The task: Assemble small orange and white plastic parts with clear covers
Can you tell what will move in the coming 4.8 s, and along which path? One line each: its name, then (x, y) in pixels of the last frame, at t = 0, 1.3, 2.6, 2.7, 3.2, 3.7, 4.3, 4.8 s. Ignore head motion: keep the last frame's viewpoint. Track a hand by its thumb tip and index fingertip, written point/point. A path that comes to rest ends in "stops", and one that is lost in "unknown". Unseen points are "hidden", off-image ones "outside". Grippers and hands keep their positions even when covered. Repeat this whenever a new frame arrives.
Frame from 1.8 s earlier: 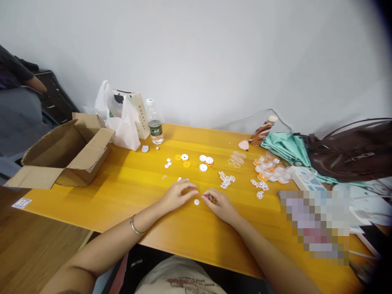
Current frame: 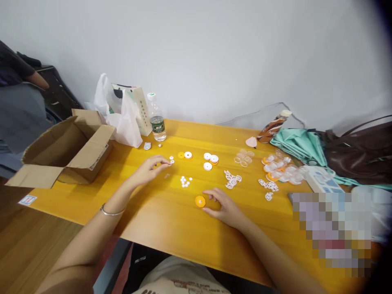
orange plastic disc: (200, 202) (203, 198) (205, 199) (205, 199) (204, 211) (205, 199) (207, 192) (208, 192)
left hand: (169, 165)/(171, 166) (165, 169)/(165, 169) (200, 199)/(207, 195) (201, 199)/(207, 194) (202, 210)/(208, 206) (200, 202)/(204, 195) (197, 196)/(207, 191) (197, 197)/(207, 192)
right hand: (205, 207)/(202, 194) (205, 204)/(203, 197) (204, 204)/(203, 198) (204, 204)/(203, 197) (204, 215)/(204, 207) (205, 204)/(202, 195) (208, 197)/(206, 191) (208, 196)/(205, 191)

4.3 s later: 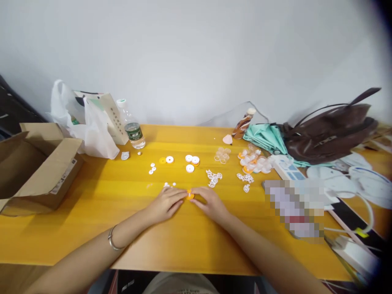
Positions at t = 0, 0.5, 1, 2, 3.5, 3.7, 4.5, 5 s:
tiny white gear: hidden hidden hidden hidden hidden hidden (172, 188) (193, 198)
left hand: (182, 201)/(191, 194) (182, 202)/(191, 195) (183, 203)/(190, 196) (176, 182)/(176, 185) (176, 189)/(180, 183) (163, 177)/(166, 178) (171, 187)/(170, 187) (196, 197)/(191, 194)

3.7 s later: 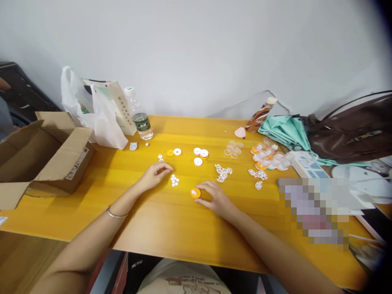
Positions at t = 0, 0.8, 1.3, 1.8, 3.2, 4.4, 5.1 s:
orange plastic disc: (195, 194) (196, 193) (196, 196) (195, 193) (199, 189) (200, 188) (207, 180)
tiny white gear: (194, 192) (194, 192) (193, 191) (193, 191) (197, 193) (198, 192) (206, 183)
tiny white gear: hidden (178, 181) (201, 192) (202, 192) (201, 187) (200, 185) (209, 178)
left hand: (170, 170)/(172, 171) (178, 180)/(176, 180) (203, 192)/(198, 189) (197, 201)/(196, 185) (197, 189)/(197, 186) (198, 186)/(197, 185) (200, 165)/(201, 157)
right hand: (196, 199)/(195, 190) (199, 197)/(199, 187) (204, 196)/(198, 191) (205, 194)/(202, 194) (202, 190)/(202, 185) (203, 194)/(199, 182) (209, 186)/(208, 174)

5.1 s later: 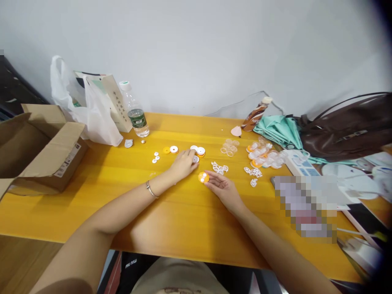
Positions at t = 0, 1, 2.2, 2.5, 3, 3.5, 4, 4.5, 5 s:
orange plastic disc: (204, 177) (202, 181) (197, 189) (196, 189) (197, 190) (199, 187) (203, 184) (198, 189) (198, 193)
round white plastic cap: (195, 159) (199, 181) (196, 186) (195, 185) (196, 187) (194, 184) (188, 192) stops
left hand: (197, 162)/(198, 155) (200, 187)/(203, 177) (196, 190)/(200, 181) (194, 189)/(199, 181) (195, 191)/(200, 184) (194, 189)/(199, 179) (186, 195)/(190, 191) (193, 187)/(198, 183) (191, 192)/(196, 191)
right hand: (205, 183)/(205, 171) (203, 188)/(201, 175) (201, 191)/(199, 183) (200, 191)/(197, 181) (198, 193)/(197, 182) (199, 193)/(197, 180) (203, 190)/(205, 179) (198, 195)/(196, 183) (198, 198)/(194, 185)

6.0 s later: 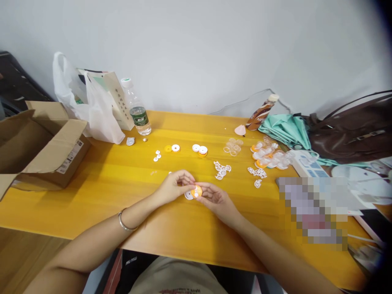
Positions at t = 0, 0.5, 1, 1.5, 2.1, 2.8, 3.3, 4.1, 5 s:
orange plastic disc: (197, 192) (200, 187) (201, 188) (206, 181) (205, 184) (204, 186) (202, 189) (200, 195) (198, 161)
round white plastic cap: (189, 194) (189, 194) (189, 194) (190, 193) (195, 179) (200, 184) (200, 187) (199, 193) (197, 147)
left hand: (196, 188)/(193, 182) (194, 182)/(193, 177) (199, 191)/(199, 188) (195, 193)/(194, 187) (193, 185)/(197, 174) (195, 190)/(203, 179) (196, 193)/(204, 181) (197, 198)/(206, 190) (197, 155)/(204, 148)
right hand: (198, 197)/(195, 186) (202, 195)/(202, 185) (202, 197)/(200, 186) (205, 190)/(206, 180) (205, 193)/(204, 178) (202, 193)/(201, 177) (202, 195)/(200, 179) (201, 199)/(200, 187) (199, 165)/(195, 151)

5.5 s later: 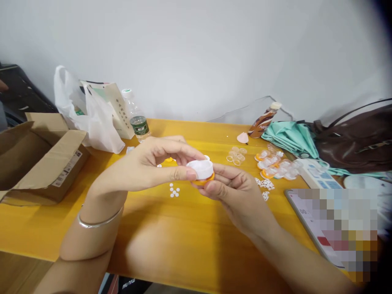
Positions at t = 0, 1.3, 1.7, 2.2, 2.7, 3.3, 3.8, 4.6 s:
orange plastic disc: (202, 178) (203, 184) (198, 185) (194, 180) (198, 174) (196, 174) (195, 177) (195, 173)
round white plastic cap: (200, 170) (203, 175) (197, 177) (192, 175) (195, 169) (195, 169) (193, 172) (194, 167)
left hand: (196, 174)/(207, 162) (202, 181)/(208, 168) (198, 186)/(203, 172) (189, 184)/(203, 169) (192, 180)/(199, 169) (193, 180)/(198, 165) (193, 183)/(199, 169) (192, 177)/(203, 161)
right hand: (203, 185)/(195, 168) (207, 188)/(199, 171) (198, 191)/(193, 172) (193, 188)/(191, 168) (197, 183)/(198, 161) (197, 182)/(193, 163) (195, 184)/(196, 166) (203, 172)/(200, 162)

